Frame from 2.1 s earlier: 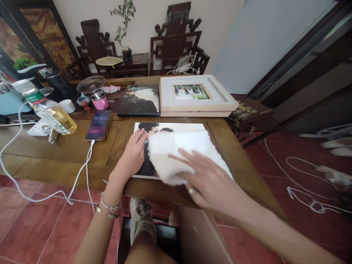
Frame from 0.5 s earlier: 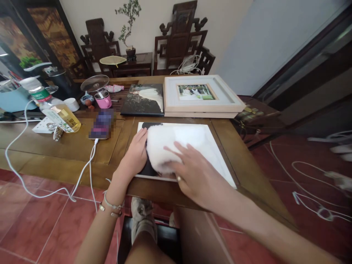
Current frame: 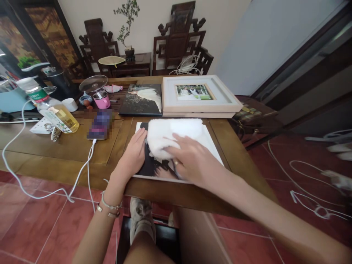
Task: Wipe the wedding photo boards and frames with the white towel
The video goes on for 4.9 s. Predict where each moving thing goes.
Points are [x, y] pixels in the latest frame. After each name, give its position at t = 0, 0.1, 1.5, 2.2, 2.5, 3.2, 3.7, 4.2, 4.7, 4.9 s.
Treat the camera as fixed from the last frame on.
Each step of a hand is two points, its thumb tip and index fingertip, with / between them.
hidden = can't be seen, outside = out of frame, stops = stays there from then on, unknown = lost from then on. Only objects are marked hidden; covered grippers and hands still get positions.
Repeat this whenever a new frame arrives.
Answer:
white towel: [175, 137] [171, 125] [154, 121] [218, 156] [212, 156] [213, 158] [205, 136] [219, 161] [213, 139] [211, 136]
left hand: [145, 141]/[148, 131] [146, 138]/[148, 124] [149, 142]/[153, 136] [156, 150]/[150, 133] stops
right hand: [180, 158]/[161, 150] [168, 142]/[154, 134] [156, 131]/[140, 126] [231, 184]/[212, 183] [226, 180]/[207, 179] [218, 184]/[197, 180] [210, 154]/[194, 151] [222, 191]/[205, 190] [217, 162]/[202, 158] [213, 156]/[197, 152]

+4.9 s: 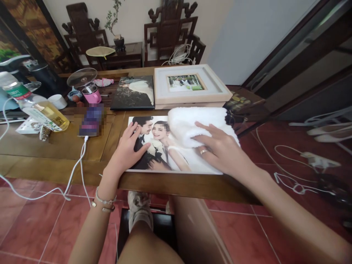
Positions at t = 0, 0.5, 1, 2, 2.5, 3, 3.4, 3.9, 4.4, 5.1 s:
white towel: [200, 126] [200, 152] [193, 118] [190, 118] [200, 160] [190, 121] [197, 138] [193, 129] [199, 139] [185, 122]
left hand: [149, 144]/[144, 127] [148, 145]/[143, 127] [143, 142]/[143, 129] [143, 144]/[143, 129] [142, 139]/[141, 125] unknown
right hand: [202, 146]/[188, 142] [215, 179]/[205, 185] [197, 133]/[182, 128] [194, 130]/[178, 125] [216, 189]/[209, 200] [196, 134]/[181, 129] [203, 161]/[188, 161] [200, 149]/[185, 148] [203, 161]/[189, 160] [187, 138]/[172, 132]

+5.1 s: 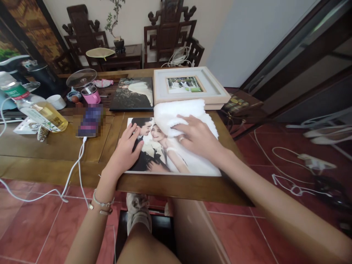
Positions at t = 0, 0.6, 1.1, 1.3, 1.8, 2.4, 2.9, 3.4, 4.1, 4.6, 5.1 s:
white towel: [183, 120] [177, 133] [179, 121] [182, 136] [202, 122] [205, 148] [186, 120] [185, 150] [202, 122] [200, 151] [196, 120]
right hand: [184, 135]/[170, 129] [181, 152]/[166, 149] [178, 139]/[165, 133] [186, 158]/[171, 157] [206, 138]/[193, 133] [210, 172]/[208, 181] [188, 136]/[173, 132] [195, 177]/[181, 179] [207, 139]/[194, 135] [208, 174]/[202, 183] [203, 135]/[192, 133]

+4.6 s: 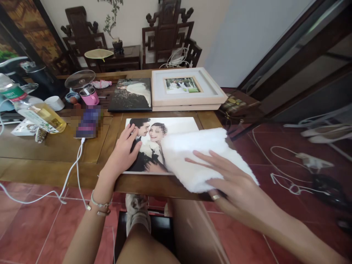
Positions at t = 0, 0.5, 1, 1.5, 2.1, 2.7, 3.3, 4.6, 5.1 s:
white towel: [205, 158] [198, 124] [211, 158] [195, 128] [206, 156] [196, 127] [202, 159] [195, 148] [193, 126]
right hand: [213, 183]/[207, 193] [206, 140]/[194, 138] [218, 183]/[215, 193] [202, 144]/[190, 146] [214, 183]/[206, 192] [201, 141]/[189, 140] [211, 184]/[202, 192] [205, 171]/[195, 177] [196, 144]/[183, 141]

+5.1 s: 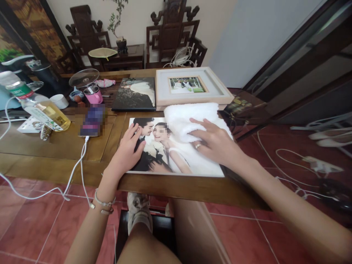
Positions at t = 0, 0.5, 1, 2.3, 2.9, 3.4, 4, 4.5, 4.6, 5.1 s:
white towel: [195, 122] [199, 147] [197, 119] [194, 123] [199, 149] [192, 127] [197, 149] [191, 125] [192, 125] [195, 153]
right hand: [198, 140]/[185, 137] [204, 172]/[195, 179] [200, 133]/[188, 129] [198, 137]/[184, 133] [207, 173]/[198, 180] [193, 144]/[181, 141] [205, 173]/[197, 181] [194, 144]/[182, 142] [194, 144]/[182, 143] [206, 178]/[199, 189]

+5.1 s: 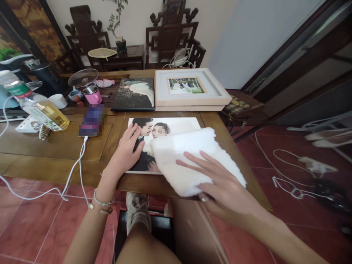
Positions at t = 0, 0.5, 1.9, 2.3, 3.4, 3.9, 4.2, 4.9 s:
white towel: [194, 160] [185, 127] [187, 130] [195, 166] [201, 152] [173, 144] [207, 145] [189, 159]
right hand: [205, 187]/[198, 199] [189, 146]/[176, 143] [187, 150]/[175, 146] [207, 199]/[199, 207] [214, 178]/[197, 180] [175, 172]/[156, 166] [205, 167]/[192, 167] [186, 186]/[177, 188]

